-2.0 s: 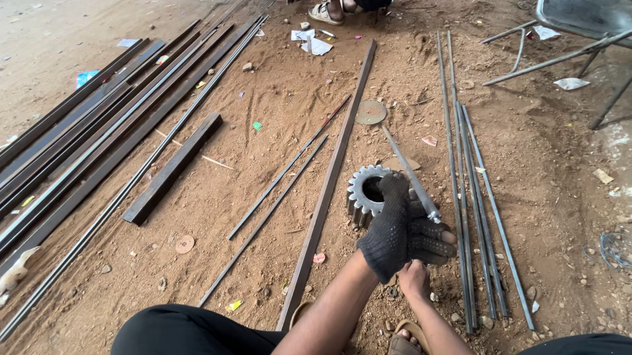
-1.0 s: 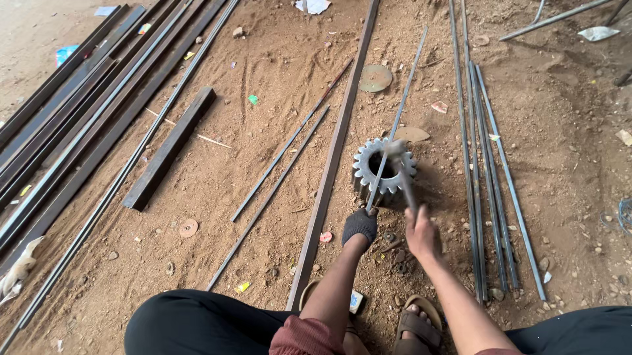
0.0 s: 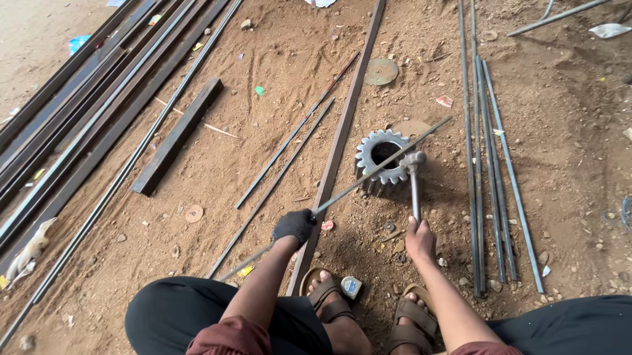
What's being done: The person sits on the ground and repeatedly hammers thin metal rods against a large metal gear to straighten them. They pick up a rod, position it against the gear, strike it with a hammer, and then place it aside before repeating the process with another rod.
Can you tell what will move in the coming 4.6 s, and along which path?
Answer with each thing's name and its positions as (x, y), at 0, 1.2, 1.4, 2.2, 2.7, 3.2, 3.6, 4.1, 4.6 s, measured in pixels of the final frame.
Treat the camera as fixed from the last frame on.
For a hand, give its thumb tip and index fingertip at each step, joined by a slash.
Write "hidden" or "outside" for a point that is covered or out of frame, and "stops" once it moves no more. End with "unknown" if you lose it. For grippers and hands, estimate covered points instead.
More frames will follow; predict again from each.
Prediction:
metal-handled hammer: (415, 187) (418, 185) (416, 190) (417, 189) (461, 139) (433, 150) (482, 115) (442, 151) (468, 125)
thin metal rod: (336, 198) (336, 164) (321, 82) (257, 208) (292, 212) (268, 222) stops
left hand: (317, 220)/(312, 219) (321, 205)/(312, 210) (316, 166)/(318, 171) (268, 189)/(268, 190) (288, 202)/(291, 207) (285, 200)/(285, 204) stops
right hand: (412, 218)/(412, 228) (421, 222)/(426, 228) (416, 223)/(419, 229) (413, 219)/(416, 230) (448, 179)/(446, 191) (426, 183)/(424, 197) (459, 160)/(452, 172) (425, 180)/(424, 193) (453, 166)/(443, 180)

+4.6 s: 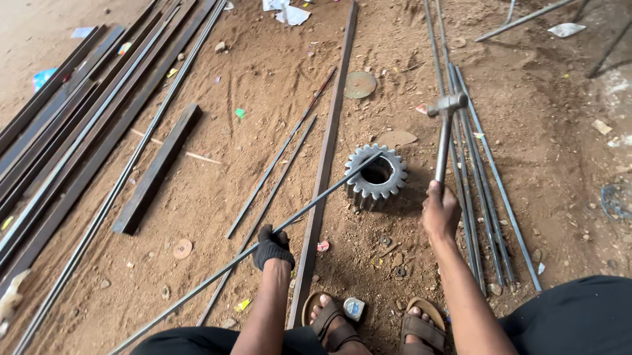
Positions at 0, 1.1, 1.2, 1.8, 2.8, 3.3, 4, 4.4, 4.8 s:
metal-handled hammer: (444, 141) (419, 233) (419, 233) (419, 233) (419, 233) (406, 232) (418, 233) (429, 234) (427, 234)
thin metal rod: (247, 252) (258, 237) (258, 234) (340, 149) hidden hidden hidden hidden hidden
thin metal rod: (261, 218) (261, 218) (261, 218) (261, 218) (261, 218) (256, 210) (264, 219) (284, 216) (315, 236)
left hand: (265, 225)/(266, 231) (267, 223)/(269, 229) (274, 218)/(276, 225) (355, 216)/(354, 205) (320, 249)/(312, 246) (247, 237)/(242, 222) (262, 234)/(252, 239) (283, 230)/(275, 243) (305, 272)/(298, 275)
right hand: (433, 181)/(425, 195) (396, 209)/(411, 179) (383, 225)/(382, 191) (396, 244)/(395, 244) (422, 232)/(424, 230) (400, 261)/(399, 244) (402, 257)/(403, 253) (410, 255)/(412, 243) (409, 254)/(417, 236)

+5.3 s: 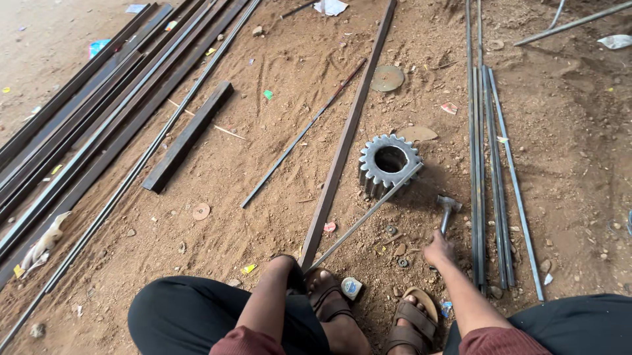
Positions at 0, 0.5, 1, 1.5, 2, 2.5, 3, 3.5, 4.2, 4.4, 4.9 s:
metal-handled hammer: (444, 221) (447, 221) (478, 158) (426, 192) (421, 195) (472, 145) (481, 131) (443, 163) (443, 171) (408, 193) (425, 208)
thin metal rod: (341, 241) (361, 234) (340, 235) (341, 238) (338, 237) (334, 239) (333, 244) (330, 244) (330, 241) (331, 239) (330, 244)
left hand: (303, 277)/(300, 278) (361, 241)/(352, 249) (349, 233)/(338, 241) (351, 229)/(345, 237) (350, 232)/(343, 235) (348, 234)/(342, 237) (346, 235)/(343, 231) (356, 231)/(345, 239) (356, 224)/(348, 234) (355, 224)/(348, 230) (351, 227)/(344, 230)
right hand: (430, 251)/(434, 232) (437, 230)/(434, 231) (470, 177)/(469, 174) (423, 205)/(422, 195) (422, 212)/(422, 200) (447, 180)/(476, 155) (460, 180)/(484, 145) (433, 207)/(450, 175) (433, 208)/(449, 184) (410, 219)/(418, 198) (421, 217)/(418, 210)

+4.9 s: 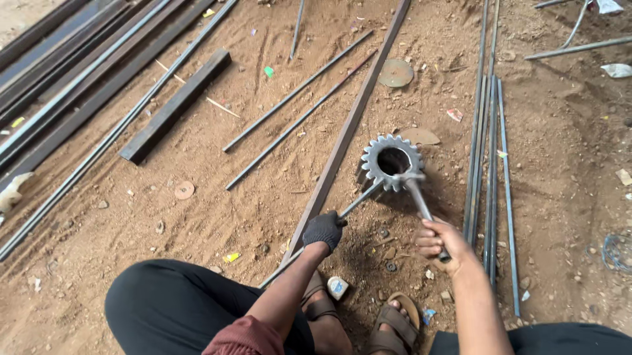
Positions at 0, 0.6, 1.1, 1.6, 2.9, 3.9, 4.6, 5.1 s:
metal-handled hammer: (423, 209) (417, 199) (412, 205) (413, 200) (415, 206) (413, 199) (416, 201) (497, 210)
thin metal rod: (322, 234) (323, 233) (322, 234) (309, 243) (313, 209) (322, 231) (319, 251) (331, 248)
left hand: (345, 218)/(337, 220) (347, 218)/(341, 216) (348, 220)/(341, 216) (310, 270)/(298, 270) (264, 222)/(272, 225) (326, 237)/(318, 239) (328, 264)/(314, 262) (347, 241)/(336, 250)
right hand: (418, 218)/(414, 209) (414, 217)/(420, 199) (405, 237)/(422, 215) (408, 239)/(424, 217) (408, 240)/(421, 218) (405, 237)/(420, 219) (404, 231)/(413, 222) (447, 211)/(447, 215)

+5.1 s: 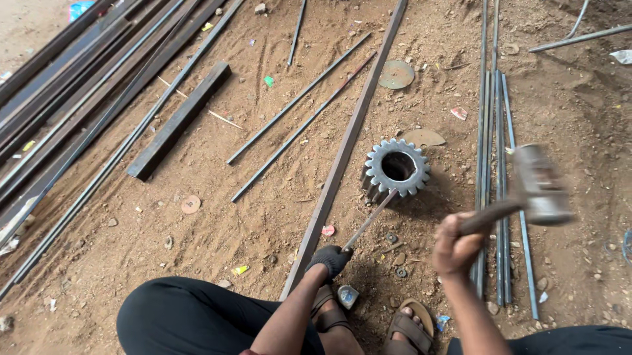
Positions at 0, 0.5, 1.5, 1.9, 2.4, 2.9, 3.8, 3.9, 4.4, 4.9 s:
metal-handled hammer: (499, 211) (463, 177) (424, 201) (421, 198) (426, 197) (422, 205) (426, 199) (426, 198) (429, 194) (411, 198)
thin metal rod: (338, 256) (338, 259) (347, 248) (350, 234) (388, 182) (402, 163) (445, 146) (444, 148) (405, 161) (404, 166)
left hand: (353, 249)/(343, 259) (352, 253)/(343, 256) (356, 254)/(346, 250) (358, 246)/(343, 258) (342, 274)/(332, 279) (368, 233)/(361, 237) (441, 152)/(491, 182) (448, 165)/(478, 186) (372, 241)/(368, 240) (374, 256)/(367, 253)
right hand: (448, 214)/(449, 219) (435, 212)/(437, 219) (422, 237)/(428, 234) (417, 227)/(424, 227) (420, 231)/(429, 226) (420, 236)/(429, 232) (409, 237)/(416, 227) (409, 237)/(416, 228) (416, 226)/(419, 230) (404, 228)/(410, 238)

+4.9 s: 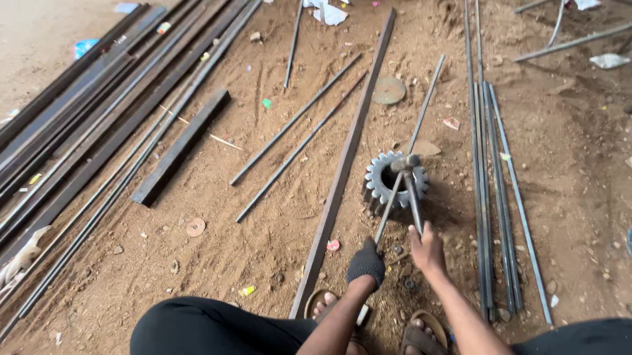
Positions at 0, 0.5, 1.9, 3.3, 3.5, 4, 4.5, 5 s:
metal-handled hammer: (413, 195) (412, 187) (404, 186) (433, 202) (424, 200) (416, 181) (410, 183) (454, 177)
thin metal rod: (405, 165) (402, 161) (434, 150) (406, 161) (424, 163) (453, 146) (442, 154) (410, 157)
left hand: (380, 253)/(372, 250) (380, 262)/(370, 257) (447, 191)/(461, 208) (402, 231)/(403, 247) (444, 219)/(444, 223) (481, 173)/(478, 182) (455, 181)/(459, 202) (388, 241)/(391, 257)
right hand: (408, 224)/(413, 234) (414, 216)/(416, 222) (413, 223)/(412, 234) (431, 232)/(431, 240) (420, 235)/(413, 234) (411, 243)/(410, 241) (414, 242)/(412, 246) (446, 212)/(436, 225)

